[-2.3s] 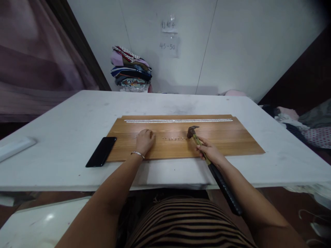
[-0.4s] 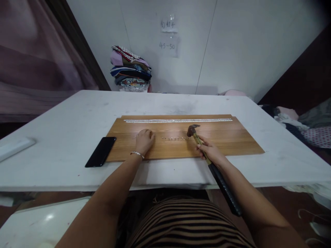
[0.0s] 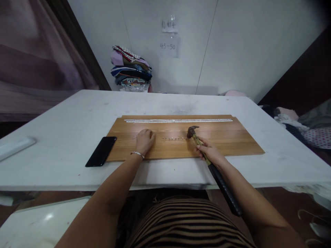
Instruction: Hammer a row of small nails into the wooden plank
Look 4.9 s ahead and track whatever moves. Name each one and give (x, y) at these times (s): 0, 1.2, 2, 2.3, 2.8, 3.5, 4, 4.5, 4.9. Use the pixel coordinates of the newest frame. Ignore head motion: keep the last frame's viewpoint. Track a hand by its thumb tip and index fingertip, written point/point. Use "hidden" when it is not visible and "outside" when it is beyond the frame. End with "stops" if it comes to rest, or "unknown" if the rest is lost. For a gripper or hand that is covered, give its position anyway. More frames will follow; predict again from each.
left hand: (153, 135)/(153, 136) (134, 136)/(135, 136) unknown

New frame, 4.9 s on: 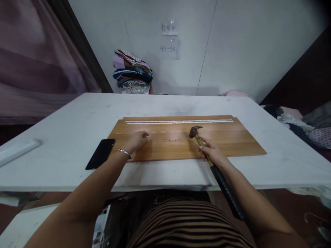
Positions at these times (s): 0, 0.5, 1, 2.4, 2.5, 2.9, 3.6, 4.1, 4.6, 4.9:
claw hammer with yellow and black handle: (212, 165) (216, 165) (219, 165) (215, 166) (215, 166) (213, 165) (213, 164) (213, 165) (213, 165) (213, 163)
small metal nail: (148, 137) (185, 136) (191, 137) (191, 139) stops
left hand: (148, 140)/(149, 137) (183, 137)/(185, 137) (188, 138)/(190, 140) (163, 130)/(162, 128) (155, 131)/(154, 130) (151, 134)/(150, 136) stops
right hand: (199, 147)/(197, 136) (205, 146)/(203, 136) (208, 147)/(206, 136) (203, 147)/(201, 137) unknown

